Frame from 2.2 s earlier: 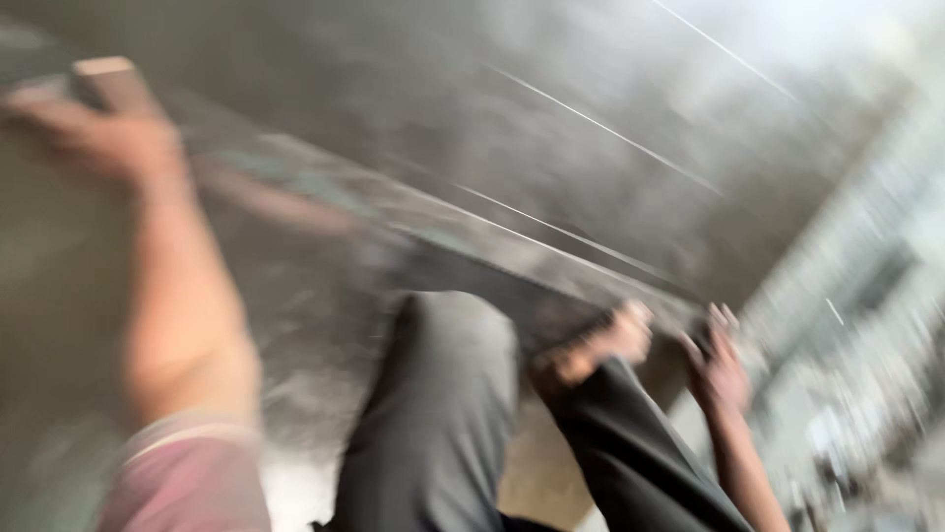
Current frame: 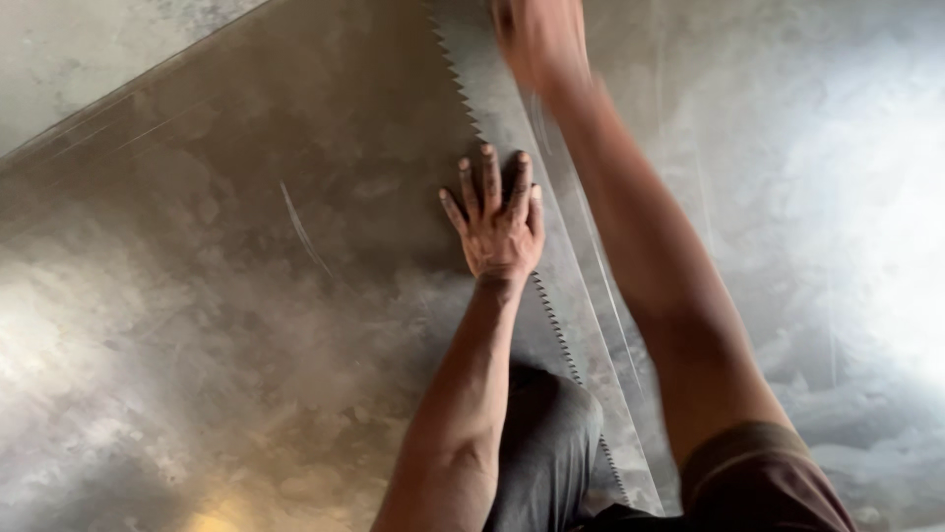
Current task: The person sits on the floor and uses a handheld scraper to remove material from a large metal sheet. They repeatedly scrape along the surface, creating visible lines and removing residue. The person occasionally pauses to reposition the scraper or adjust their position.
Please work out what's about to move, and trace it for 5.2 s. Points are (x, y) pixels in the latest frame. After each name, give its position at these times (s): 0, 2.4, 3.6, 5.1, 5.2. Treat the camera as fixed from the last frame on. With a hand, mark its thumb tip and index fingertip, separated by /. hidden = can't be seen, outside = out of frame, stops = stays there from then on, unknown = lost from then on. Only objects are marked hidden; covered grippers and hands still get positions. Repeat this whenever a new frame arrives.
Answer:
long toothed saw blade: (543, 266) (543, 266) (562, 320) (581, 362) (574, 360)
small thin metal scraper: hidden (598, 298) outside hidden hidden
left hand: (535, 191)/(524, 154) (535, 188)/(523, 152) (584, 327)/(549, 242) (551, 341)/(540, 267) (557, 346)/(546, 266)

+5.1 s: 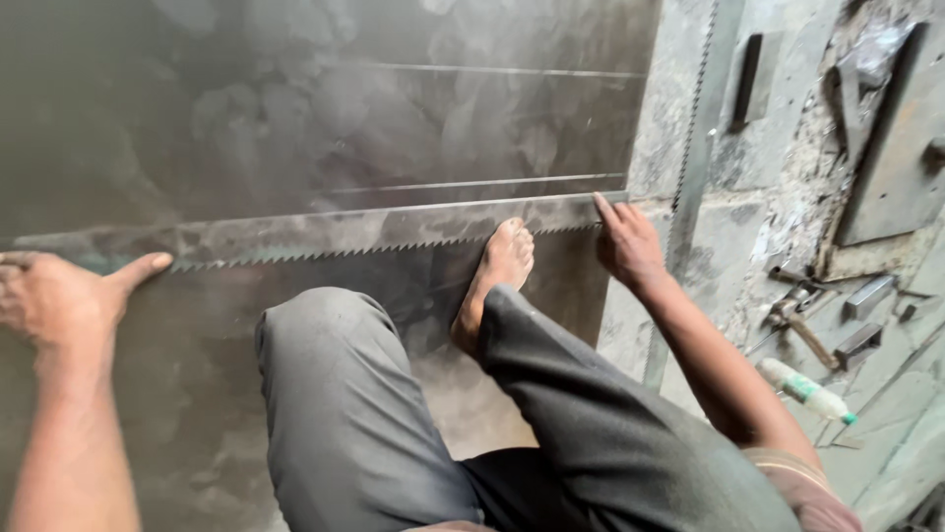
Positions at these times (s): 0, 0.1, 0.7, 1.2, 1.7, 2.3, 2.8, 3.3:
long toothed saw blade: (199, 242) (195, 249) (102, 194) outside outside outside (15, 71) (189, 412)
small thin metal scraper: hidden hidden hidden hidden outside outside (48, 43) hidden
left hand: (158, 268)/outside (163, 265)/outside (153, 177)/outside outside outside outside outside outside
right hand: (609, 237)/(600, 200) (590, 256)/(586, 198) (599, 162)/(581, 127) outside outside outside (19, 75)/(65, 28) (258, 432)/(272, 392)

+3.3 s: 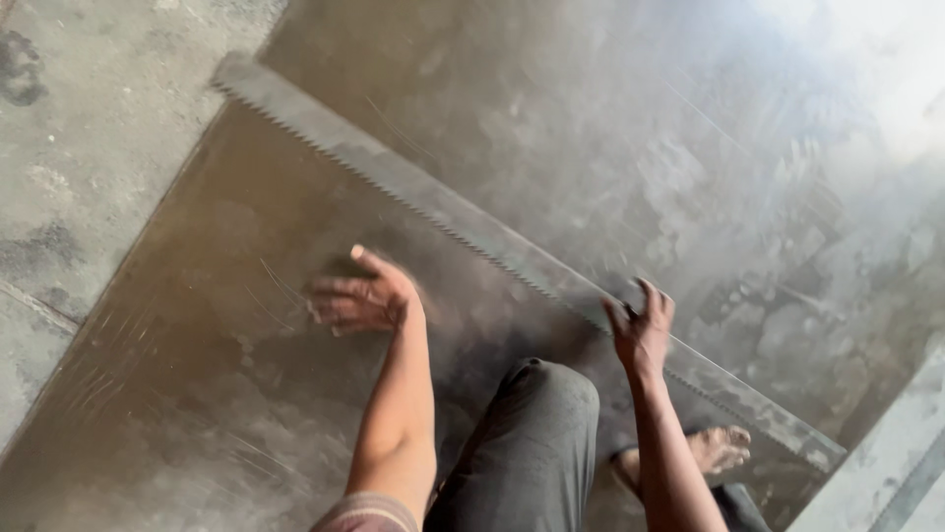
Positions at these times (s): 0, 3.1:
long toothed saw blade: (524, 263) (468, 251)
left hand: (362, 243)/(312, 280) (374, 162)/(311, 143)
right hand: (608, 298)/(639, 279) (643, 387)/(675, 378)

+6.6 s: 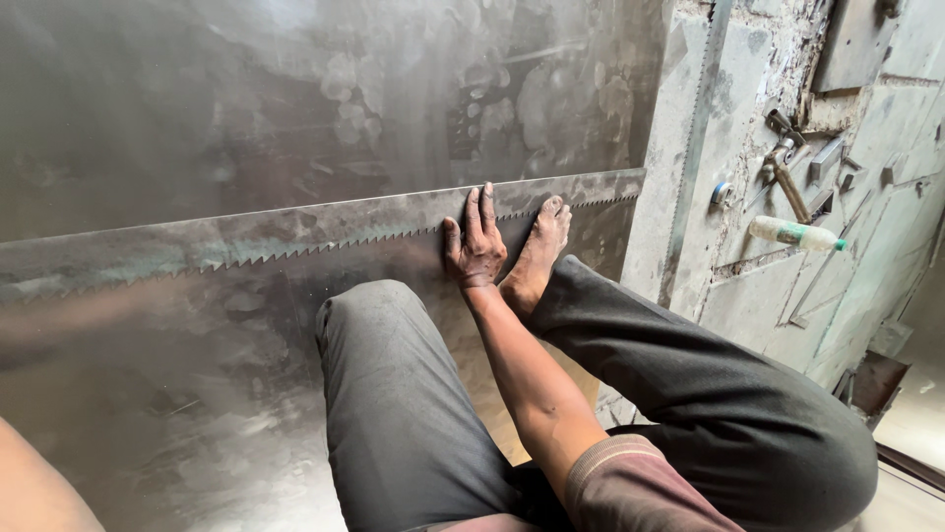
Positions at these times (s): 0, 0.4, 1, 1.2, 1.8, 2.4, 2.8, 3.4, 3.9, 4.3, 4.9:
long toothed saw blade: (207, 242) (207, 242) (207, 242) (207, 242) (207, 242) (207, 242) (207, 242) (207, 242) (207, 242) (207, 242) (260, 241)
small thin metal scraper: hidden hidden hidden hidden outside outside outside (361, 189) (565, 171) (750, 222) (475, 186)
right hand: (447, 216)/(474, 187) (451, 219)/(471, 191) (435, 209)/(464, 182) (338, 164)/(362, 140) outside outside (3, 227)/outside (377, 190)/(357, 192) (584, 188)/(574, 183) (765, 233)/(743, 226) (504, 200)/(497, 193)

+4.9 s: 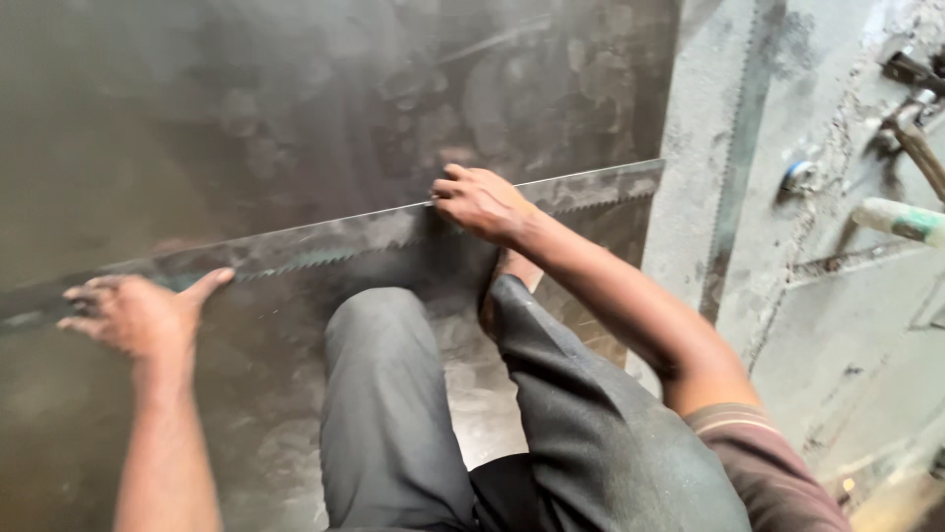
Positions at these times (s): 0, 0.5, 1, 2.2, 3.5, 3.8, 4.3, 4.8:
long toothed saw blade: (222, 263) (221, 261) (223, 265) (201, 219) (292, 341) (307, 341) (318, 295) (322, 268)
small thin metal scraper: (430, 199) (592, 129) hidden hidden (620, 290) (612, 276) (612, 263) (611, 252)
left hand: (232, 281)/(92, 283) (230, 281)/(80, 287) (225, 280)/(81, 297) (231, 273)/(85, 275) (283, 370)/(198, 391) (288, 367)/(186, 378) (298, 355)/(202, 368) (305, 347)/(206, 353)
right hand: (465, 212)/(456, 205) (614, 142)/(602, 130) (733, 167)/(729, 175) (583, 351)/(585, 339) (594, 283)/(626, 240) (594, 276)/(624, 234) (596, 277)/(613, 254) (593, 268)/(613, 231)

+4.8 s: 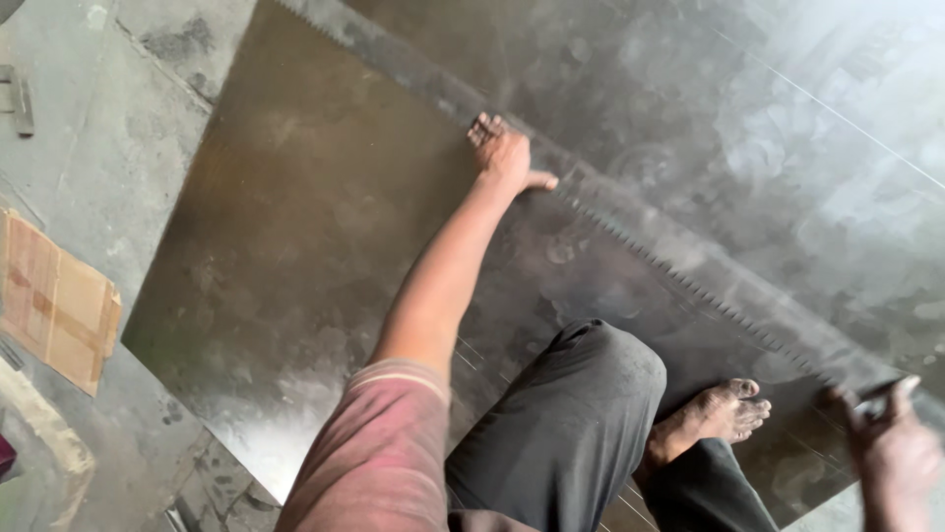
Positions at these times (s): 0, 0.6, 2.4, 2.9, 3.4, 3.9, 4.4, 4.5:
long toothed saw blade: (576, 185) (512, 222) (509, 194) stops
small thin metal scraper: (871, 405) (796, 496) (767, 469) (641, 309) (513, 147) outside hidden hidden
left hand: (551, 188)/(500, 121) (438, 138)/(391, 127) unknown
right hand: (831, 400)/(896, 390) (763, 470)/(837, 461) (756, 452)/(842, 459) (772, 457)/(829, 453) (804, 297)/(821, 292) outside outside unknown

